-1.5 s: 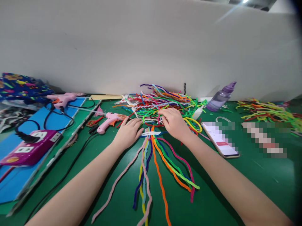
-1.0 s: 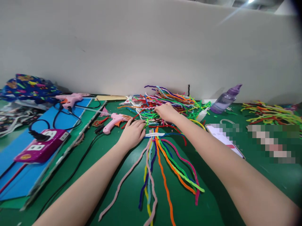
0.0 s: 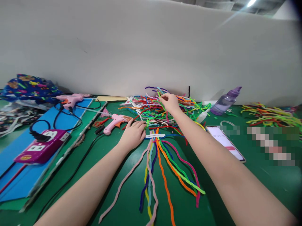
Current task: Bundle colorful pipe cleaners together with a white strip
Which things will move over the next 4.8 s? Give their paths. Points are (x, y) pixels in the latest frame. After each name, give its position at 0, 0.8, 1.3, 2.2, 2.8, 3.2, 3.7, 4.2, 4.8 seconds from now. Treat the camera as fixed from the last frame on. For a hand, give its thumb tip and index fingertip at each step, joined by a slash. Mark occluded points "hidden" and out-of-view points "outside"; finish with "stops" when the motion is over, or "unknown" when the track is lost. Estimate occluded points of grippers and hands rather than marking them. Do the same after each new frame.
pink glue gun with orange trigger: (116, 121) (116, 121) (116, 121) (116, 121) (117, 121) (116, 118) (117, 111) (110, 112) (109, 116)
lime green pipe cleaner: (160, 97) (176, 94) hidden hidden hidden hidden hidden hidden hidden
left hand: (145, 130)/(149, 127) (146, 130)/(151, 125) (155, 146)/(157, 144) (153, 139)/(149, 141) (119, 126)/(107, 132) (116, 124)/(108, 126) (118, 119)/(109, 121) (112, 118)/(101, 120) (113, 122)/(102, 126)
right hand: (160, 98)/(160, 99) (178, 96)/(175, 95) (176, 119)/(173, 119) (170, 123)/(168, 123) (173, 124)/(170, 124) stops

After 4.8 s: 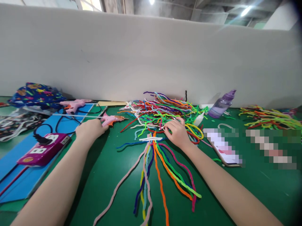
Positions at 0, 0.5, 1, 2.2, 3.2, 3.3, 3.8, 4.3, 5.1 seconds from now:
lime green pipe cleaner: hidden hidden hidden hidden hidden hidden (148, 117) (274, 65) hidden
left hand: (111, 125)/(101, 130) (119, 118)/(113, 119) (131, 124)/(128, 128) (133, 126)/(130, 130) stops
right hand: (167, 127)/(165, 129) (167, 124)/(165, 125) (175, 102)/(176, 94) (181, 113)/(181, 113) (172, 122)/(176, 119) (174, 128)/(178, 127) (176, 123)/(175, 125) (204, 101)/(196, 102) (184, 100)/(180, 100)

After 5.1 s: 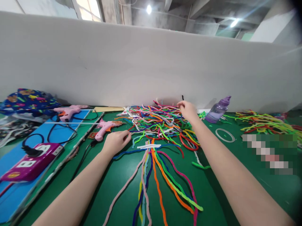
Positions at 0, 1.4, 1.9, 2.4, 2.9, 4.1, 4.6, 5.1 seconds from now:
dark green pipe cleaner: hidden hidden hidden hidden hidden hidden (167, 114) (156, 106)
left hand: (131, 135)/(127, 139) (131, 135)/(128, 138) (132, 137)/(129, 140) (132, 136)/(129, 139) (131, 133)/(132, 131) (132, 136)/(136, 132) (131, 134)/(134, 132) (128, 137)/(130, 137)
right hand: (182, 106)/(177, 106) (170, 118)/(167, 118) (162, 122)/(159, 121) (162, 118)/(159, 116) (170, 108)/(165, 108) (171, 108)/(169, 106) (171, 117)/(171, 117) (170, 115)/(169, 116)

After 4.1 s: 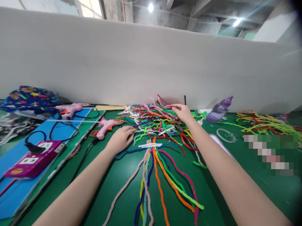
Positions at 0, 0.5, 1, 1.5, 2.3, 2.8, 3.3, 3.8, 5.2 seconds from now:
lime green pipe cleaner: hidden hidden hidden (231, 115) (193, 138) (189, 134) (146, 97) (157, 116) (157, 116)
dark green pipe cleaner: hidden (169, 114) (158, 105) hidden hidden hidden (178, 107) hidden hidden
left hand: (134, 135)/(138, 131) (133, 133)/(136, 131) (131, 136)/(133, 136) (176, 192)/(173, 191) (179, 169)/(180, 162) (169, 133)/(169, 136) (136, 115)/(138, 122) (140, 127)/(141, 117) (142, 138)/(144, 136)
right hand: (173, 107)/(171, 106) (173, 116)/(173, 117) (173, 115)/(172, 116) (159, 124)/(159, 126) (170, 120)/(170, 121) (170, 123)/(169, 124) (185, 112)/(183, 112) (180, 122)/(179, 123) (215, 119)/(213, 117)

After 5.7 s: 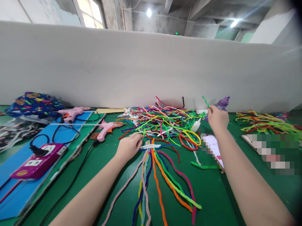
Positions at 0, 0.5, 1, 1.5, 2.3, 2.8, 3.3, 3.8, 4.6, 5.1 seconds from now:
bright green pipe cleaner: (207, 104) (151, 136) hidden hidden hidden hidden hidden hidden hidden hidden
blue pipe cleaner: (141, 150) (141, 150) (141, 150) (141, 150) hidden hidden hidden hidden (150, 147) (148, 148)
left hand: (140, 140)/(143, 138) (146, 136)/(146, 137) (137, 130)/(136, 125) (142, 137)/(144, 134) (143, 141)/(145, 139) (143, 140)/(145, 138) (144, 139)/(147, 137) (141, 139)/(145, 136) (147, 143)/(146, 144) (144, 141)/(140, 144)
right hand: (208, 110)/(209, 109) (160, 141)/(161, 134) (188, 120)/(182, 123) (177, 126)/(174, 128) (180, 122)/(178, 121) (178, 121)/(175, 117) (178, 128)/(175, 133) (174, 122)/(170, 126) (171, 145)/(168, 145) (170, 145)/(169, 146)

